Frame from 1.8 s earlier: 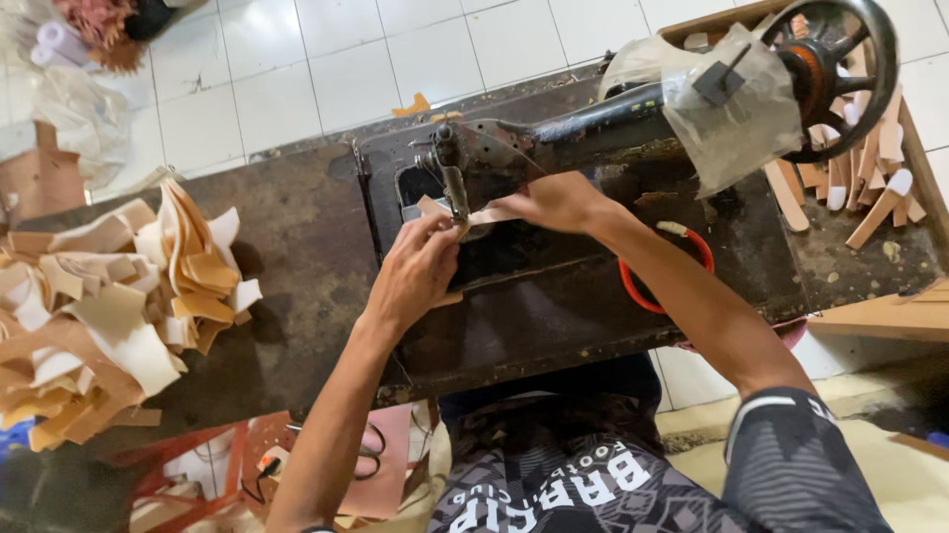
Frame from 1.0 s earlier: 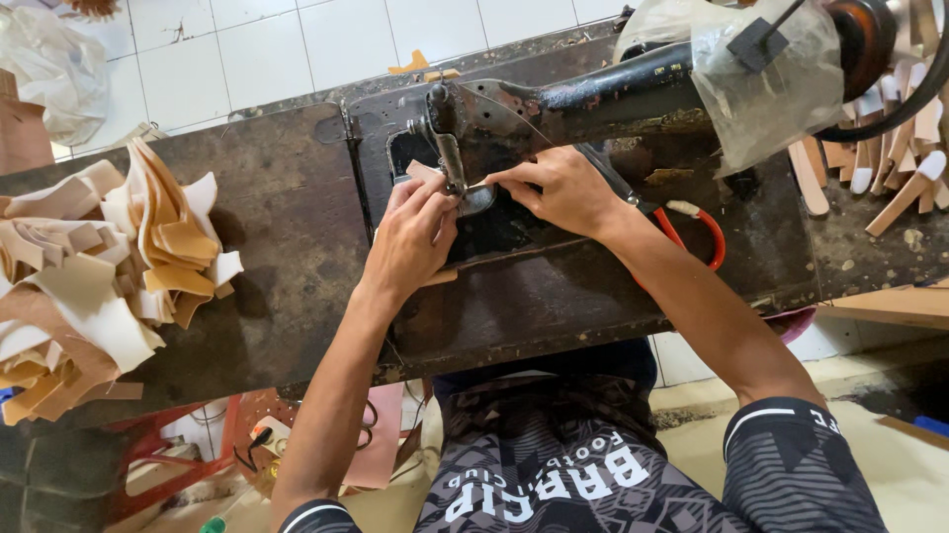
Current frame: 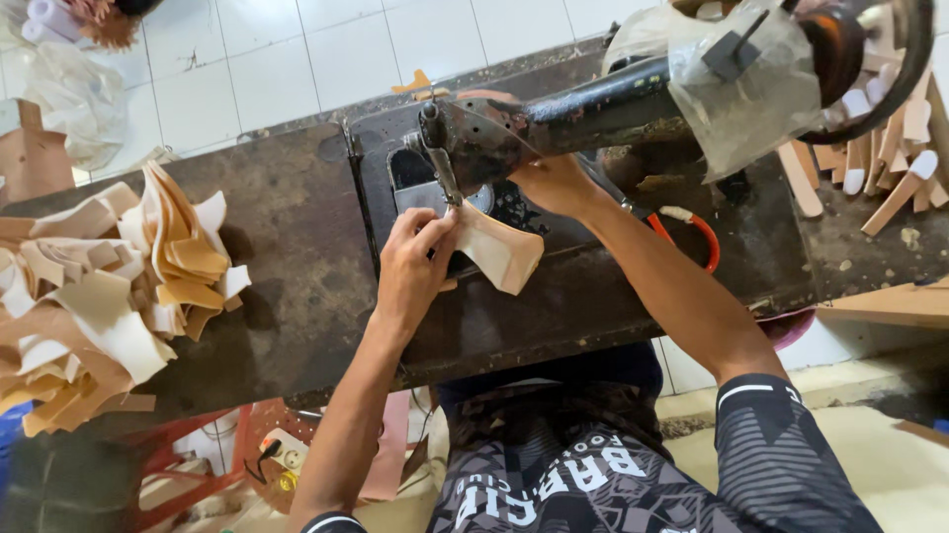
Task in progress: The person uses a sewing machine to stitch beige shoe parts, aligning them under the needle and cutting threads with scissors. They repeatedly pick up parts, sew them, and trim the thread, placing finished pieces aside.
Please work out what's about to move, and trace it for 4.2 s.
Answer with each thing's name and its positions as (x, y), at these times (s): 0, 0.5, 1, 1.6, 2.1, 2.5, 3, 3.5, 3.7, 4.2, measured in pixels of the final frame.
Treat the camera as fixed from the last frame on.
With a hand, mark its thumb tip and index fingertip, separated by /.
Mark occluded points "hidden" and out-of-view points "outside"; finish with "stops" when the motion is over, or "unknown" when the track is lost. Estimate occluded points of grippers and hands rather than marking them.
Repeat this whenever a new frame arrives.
beige and white Y-shaped shoe part: (497, 249) (493, 243) (493, 242) (494, 241) (475, 209) (480, 206) (474, 204) (420, 176) (417, 171) (418, 165)
left hand: (453, 232)/(452, 216) (453, 224)/(447, 212) (452, 221)/(445, 211) (451, 223)/(443, 214) (479, 236)/(471, 233) (441, 208)/(439, 199) (437, 207)/(437, 200) (459, 229)/(444, 218) (456, 224)/(438, 190) (457, 225)/(440, 190)
right hand: (488, 161)/(477, 128) (490, 165)/(481, 160) (489, 168)/(482, 157) (484, 167)/(476, 144) (480, 167)/(475, 94) (493, 164)/(489, 166) (496, 169)/(490, 175) (478, 167)/(471, 104) (477, 162)/(466, 109) (540, 244)/(525, 221)

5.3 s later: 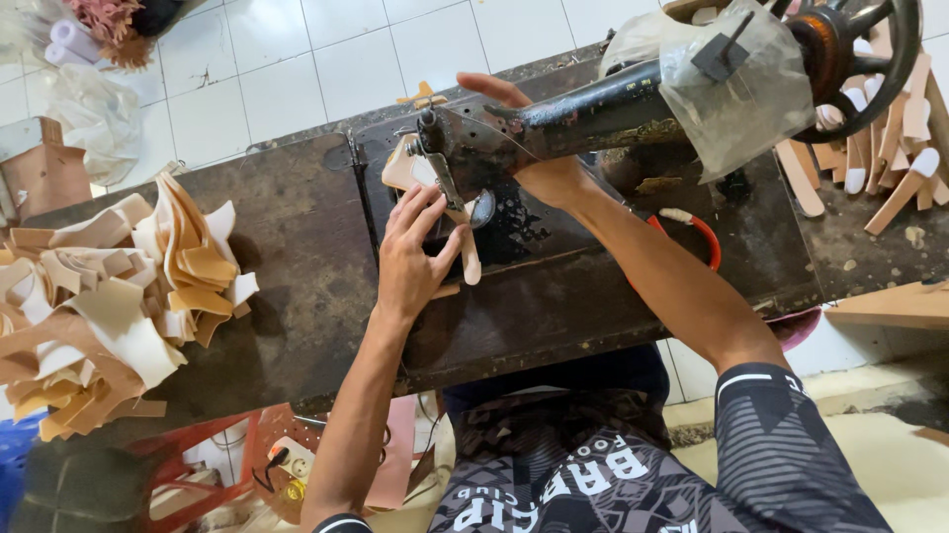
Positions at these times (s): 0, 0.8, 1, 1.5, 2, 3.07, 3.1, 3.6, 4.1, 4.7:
beige and white Y-shaped shoe part: (418, 173) (414, 163) (411, 147) (409, 116) (382, 132) (375, 296) (374, 297) (396, 307) (415, 305) (502, 300)
left hand: (461, 229)/(443, 197) (462, 244)/(441, 197) (457, 241)/(442, 193) (453, 227)/(447, 194) (451, 222)/(443, 201) (454, 246)/(446, 221) (454, 246)/(446, 222) (456, 264)/(454, 225) (473, 253)/(461, 218) (466, 267)/(462, 233)
right hand: (471, 155)/(463, 90) (494, 240)/(478, 223) (494, 241)/(478, 224) (490, 231)/(481, 218) (491, 177)/(482, 172) (492, 186)/(490, 186) (493, 186)/(490, 186) (490, 185)/(485, 182) (485, 178)/(488, 181) (489, 235)/(471, 218)

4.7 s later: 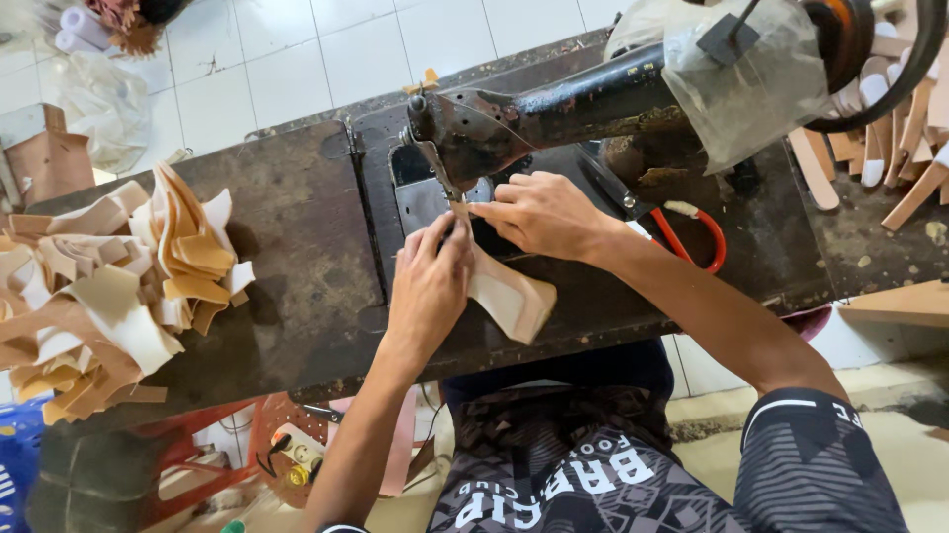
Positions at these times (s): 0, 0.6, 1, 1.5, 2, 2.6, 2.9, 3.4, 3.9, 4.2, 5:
beige and white Y-shaped shoe part: (501, 292) (498, 264) (493, 253) (491, 239) (491, 239) (492, 231) (494, 225) (428, 238) (413, 245) (417, 224) (412, 221)
black spoked sewing machine handwheel: (870, 38) (870, 38) (870, 38) (870, 38) (870, 38) (870, 38) (870, 38) (850, 11) (861, 24) stops
left hand: (466, 257)/(462, 223) (461, 229)/(431, 187) (455, 213)/(427, 180) (451, 214)/(429, 183) (450, 214)/(431, 184) (448, 206)/(428, 206) (450, 203)/(431, 204) (388, 225)/(379, 233) (381, 238)/(361, 239) (457, 235)/(452, 220) (471, 237)/(459, 232)
right hand: (490, 225)/(472, 208) (492, 227)/(475, 209) (490, 224)/(478, 207) (490, 216)/(485, 202) (490, 215)/(487, 200) (481, 92)/(454, 76) (574, 172)/(574, 154) outside (897, 78)/(906, 75) outside (481, 204)/(488, 200)

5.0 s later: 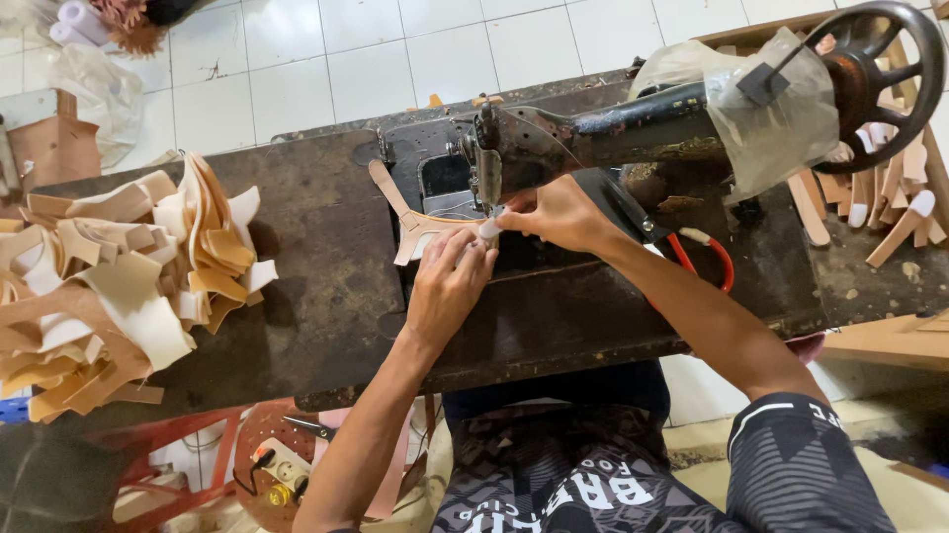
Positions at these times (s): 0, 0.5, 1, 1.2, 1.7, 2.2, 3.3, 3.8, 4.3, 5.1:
beige and white Y-shaped shoe part: (434, 234) (433, 233) (431, 214) (431, 213) (431, 199) (442, 171) (489, 247) (478, 255) (530, 233) (500, 215)
black spoked sewing machine handwheel: (864, 87) (864, 87) (862, 85) (859, 87) (878, 108) stops
left hand: (492, 253)/(482, 247) (489, 254)/(491, 227) (484, 244)/(491, 217) (484, 248)/(493, 219) (478, 241)/(483, 222) (458, 234)/(461, 222) (496, 253)/(486, 234) (466, 240)/(456, 214) (484, 262)/(457, 235) (470, 227)/(468, 206)
right hand: (501, 223)/(506, 220) (507, 238)/(523, 234) (901, 52)/(899, 38) (888, 42)/(898, 30) (621, 193)/(640, 193) (516, 163)/(506, 132) (518, 190)/(518, 192) (512, 189)/(502, 186) (513, 193)/(503, 189) (508, 189)/(494, 180)

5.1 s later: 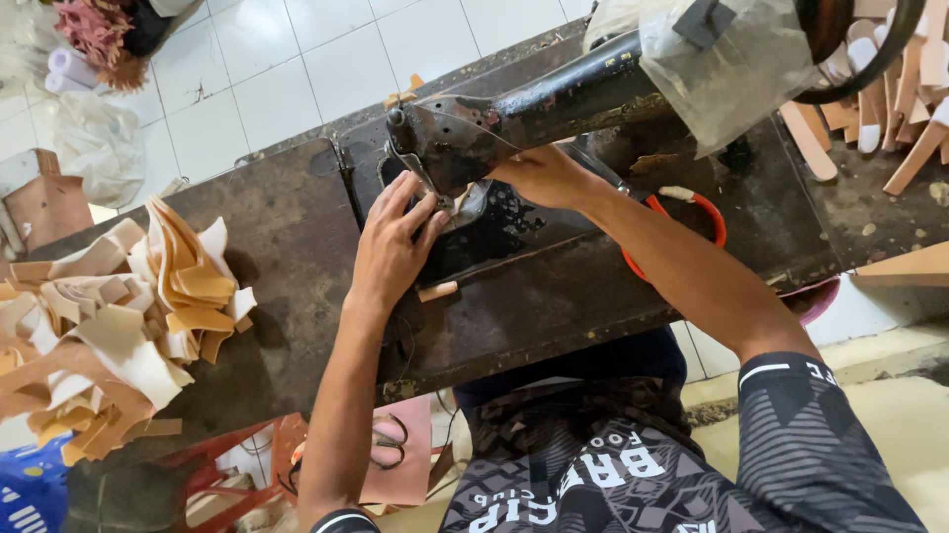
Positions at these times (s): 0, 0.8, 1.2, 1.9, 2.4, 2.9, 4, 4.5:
beige and white Y-shaped shoe part: (469, 198) (407, 229) (437, 236) (426, 220) (403, 182) (387, 170) stops
beige and white Y-shaped shoe part: hidden hidden hidden hidden hidden hidden (281, 281) (485, 241)
black spoked sewing machine handwheel: (851, 18) (851, 18) (851, 18) (851, 18) (839, 14) hidden hidden outside
left hand: (443, 216)/(437, 194) (467, 250)/(450, 226) (469, 240)/(444, 226) (448, 231)/(426, 207) (440, 213)/(419, 189) (362, 242)/(328, 220) (282, 324)/(258, 320) (481, 275)/(472, 260)
right hand: (474, 169)/(458, 162) (479, 170)/(469, 168) (474, 167)/(459, 160) (472, 170)/(467, 172) outside (617, 127)/(624, 124) (429, 321)/(415, 285) (488, 249)/(483, 241)

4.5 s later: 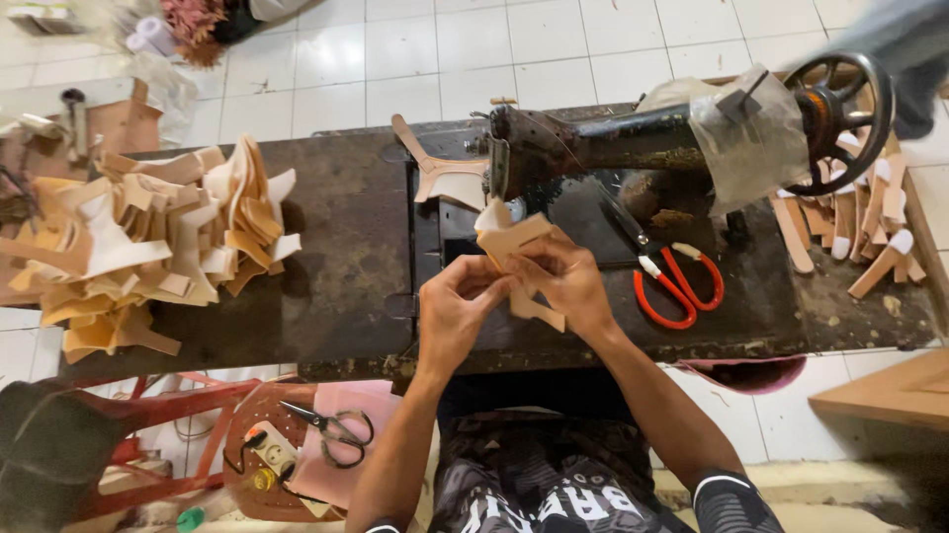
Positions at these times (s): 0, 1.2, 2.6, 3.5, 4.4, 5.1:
beige and white Y-shaped shoe part: (517, 255) (526, 281) (531, 287) (518, 265) (537, 247) (535, 241)
left hand: (510, 279)/(504, 267) (506, 284)/(500, 260) (491, 278)/(490, 257) (500, 280)/(501, 259) (495, 259)/(491, 247) (492, 250)/(489, 239)
right hand: (517, 264)/(513, 257) (524, 279)/(518, 266) (521, 260)/(544, 256) (517, 255)/(516, 233) (523, 175)/(532, 110) (550, 207)/(545, 200)

